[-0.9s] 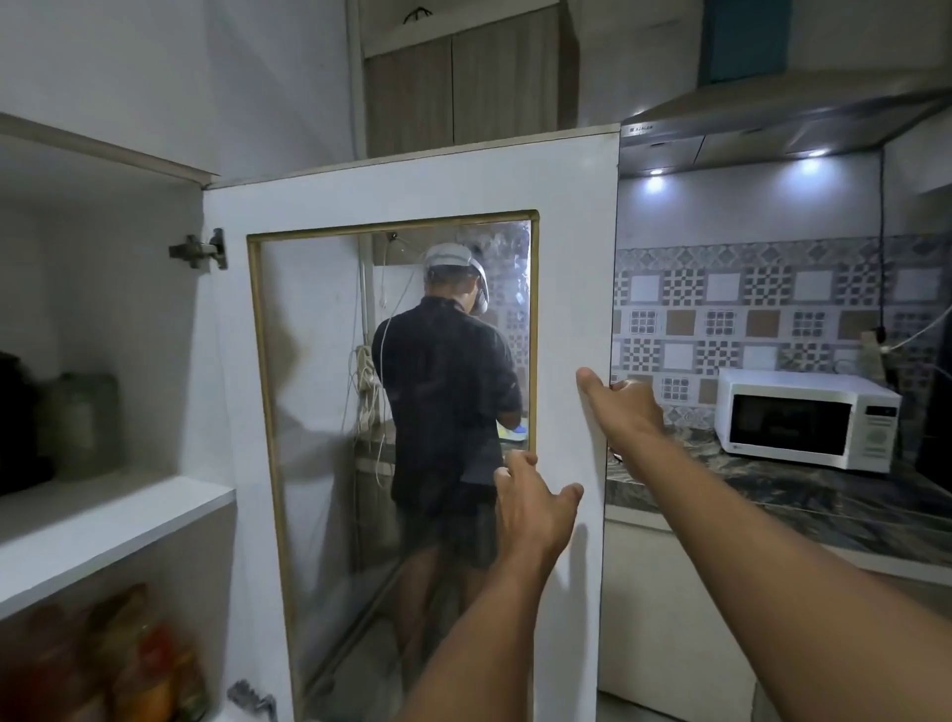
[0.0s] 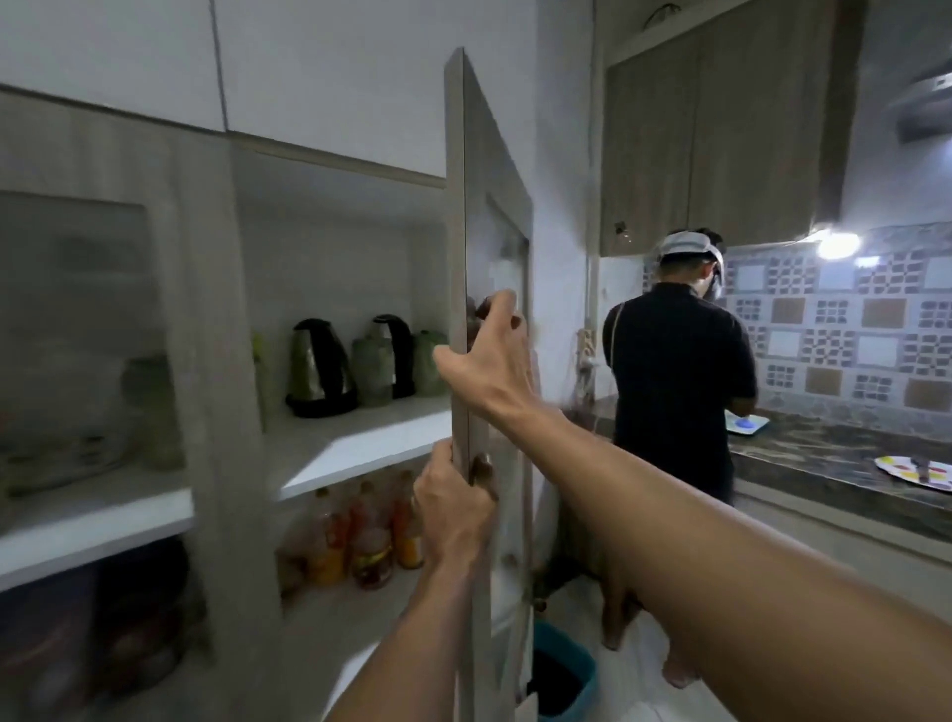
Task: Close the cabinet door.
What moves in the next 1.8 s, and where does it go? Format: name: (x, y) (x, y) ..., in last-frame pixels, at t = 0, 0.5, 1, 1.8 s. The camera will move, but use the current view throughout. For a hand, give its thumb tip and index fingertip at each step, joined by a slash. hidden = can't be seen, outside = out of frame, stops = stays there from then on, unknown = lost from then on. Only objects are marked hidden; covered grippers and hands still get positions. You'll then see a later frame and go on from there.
wood-framed glass cabinet door: (495, 439) (446, 405) (438, 385) (418, 369)
left hand: (478, 456)/(469, 457) (359, 444)/(317, 434) (325, 433)/(283, 423) (290, 413)/(177, 395)
right hand: (442, 346)/(479, 312) (293, 364)/(343, 327) (263, 359)/(312, 317) (272, 342)/(290, 323)

